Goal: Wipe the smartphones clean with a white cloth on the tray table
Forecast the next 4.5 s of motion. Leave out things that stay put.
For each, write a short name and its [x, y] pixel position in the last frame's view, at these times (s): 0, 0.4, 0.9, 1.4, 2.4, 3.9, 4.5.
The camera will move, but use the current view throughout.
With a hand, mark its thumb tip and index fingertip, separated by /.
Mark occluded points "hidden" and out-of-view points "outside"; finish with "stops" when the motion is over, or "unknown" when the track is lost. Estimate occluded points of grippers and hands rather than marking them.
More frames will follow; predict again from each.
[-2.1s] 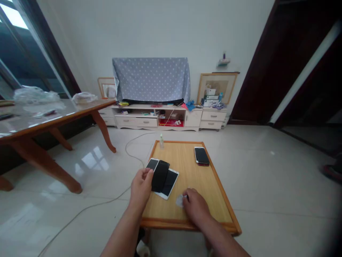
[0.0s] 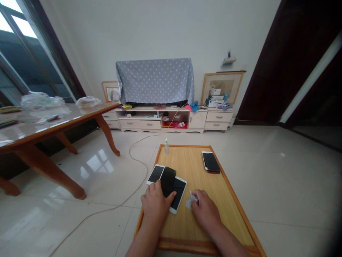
black smartphone: [167, 183] [171, 188] [180, 193] [180, 191] [200, 206] [201, 214] [200, 214]
small white cloth: [191, 200] [192, 201] [189, 202] [188, 199] [216, 203] [203, 210] [201, 210]
left hand: [171, 192]/[159, 182] [172, 196]/[162, 183] [182, 204]/[172, 189] [181, 201]/[170, 189] [202, 219]/[192, 203] [207, 241]/[192, 217] [205, 239]/[192, 220]
right hand: [196, 201]/[193, 197] [197, 203]/[194, 199] [195, 204]/[188, 200] [192, 201]/[186, 196] [220, 201]/[216, 201] [208, 208]/[207, 210] [207, 211]/[205, 214]

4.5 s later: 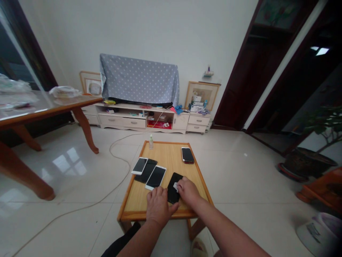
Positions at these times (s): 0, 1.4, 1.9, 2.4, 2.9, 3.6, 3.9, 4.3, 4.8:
small white cloth: [176, 186] [175, 182] [175, 180] [174, 176] [175, 174] [179, 184] [182, 177] [184, 182] [185, 183]
left hand: [177, 203]/[169, 192] [177, 202]/[169, 192] [177, 203]/[168, 193] [178, 202]/[169, 193] [178, 202]/[169, 192] [177, 202]/[169, 192] [177, 201]/[169, 190] [177, 200]/[169, 187] [173, 200]/[167, 183]
right hand: [180, 186]/[179, 189] [183, 192]/[175, 183] [180, 187]/[174, 180] [179, 183]/[174, 176] [178, 181]/[174, 174] [183, 193]/[179, 184] [185, 183]/[182, 176] [188, 190]/[183, 183] [187, 192]/[183, 183]

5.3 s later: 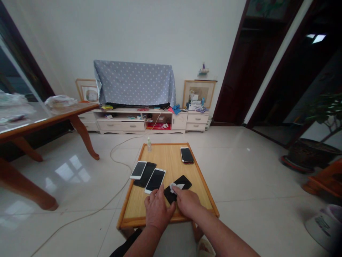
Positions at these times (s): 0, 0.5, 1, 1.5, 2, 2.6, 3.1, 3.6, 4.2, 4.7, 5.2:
small white cloth: [175, 187] [170, 188] [175, 183] [178, 185] [179, 191] [185, 189] [191, 185] [186, 189] [175, 198] [174, 196] [172, 195]
right hand: [179, 195]/[174, 186] [174, 194]/[168, 187] [179, 189]/[174, 182] [182, 193]/[177, 184] [183, 198]/[178, 191] [191, 197]/[185, 189] [194, 193]/[189, 187] [189, 197]/[185, 193] [182, 205]/[177, 200] [178, 205]/[175, 200] [179, 200]/[175, 197]

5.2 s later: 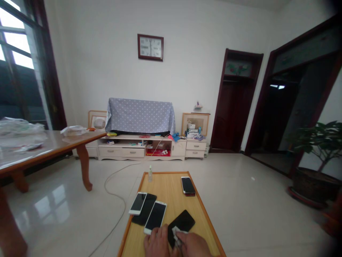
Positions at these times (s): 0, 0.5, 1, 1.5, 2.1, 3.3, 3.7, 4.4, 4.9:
small white cloth: [177, 233] [176, 234] [179, 232] [179, 229] [187, 218] [174, 226] [183, 212] [175, 223] [172, 227]
left hand: [172, 249]/[168, 226] [173, 243]/[169, 226] stops
right hand: [184, 240]/[180, 236] [184, 248]/[176, 236] [186, 239]/[179, 233] [184, 234]/[180, 230] [188, 224]/[185, 220] [178, 231]/[173, 224] [186, 216]/[182, 213] [179, 227]/[175, 219] [178, 232]/[173, 222]

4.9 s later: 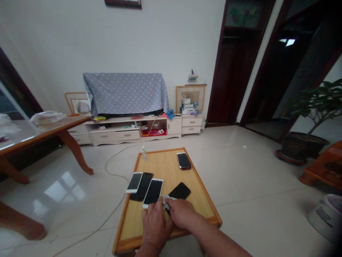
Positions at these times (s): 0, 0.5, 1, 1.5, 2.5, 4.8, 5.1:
small white cloth: [166, 202] [170, 201] [172, 203] [176, 204] [184, 196] hidden [186, 189]
left hand: [169, 216]/[162, 199] [170, 215]/[163, 199] [169, 216]/[163, 200] [170, 216]/[163, 200] [170, 216]/[163, 200] [165, 210]/[163, 199] [164, 210]/[166, 203]
right hand: [173, 206]/[167, 197] [176, 207]/[170, 198] [179, 208]/[174, 202] [182, 210]/[177, 205] [188, 203]/[183, 198] unknown

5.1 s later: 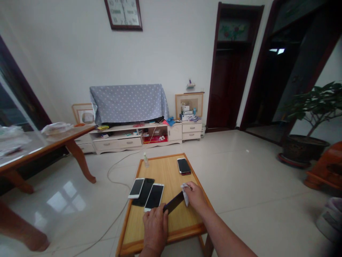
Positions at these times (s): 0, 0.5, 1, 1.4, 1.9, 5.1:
small white cloth: [185, 192] [171, 199] [169, 200] [168, 203] [184, 196] [175, 204]
right hand: [185, 187]/[184, 188] [174, 198]/[172, 200] [172, 201]/[170, 203] [170, 205]/[168, 206] [183, 190]/[182, 192] [177, 199]/[175, 200]

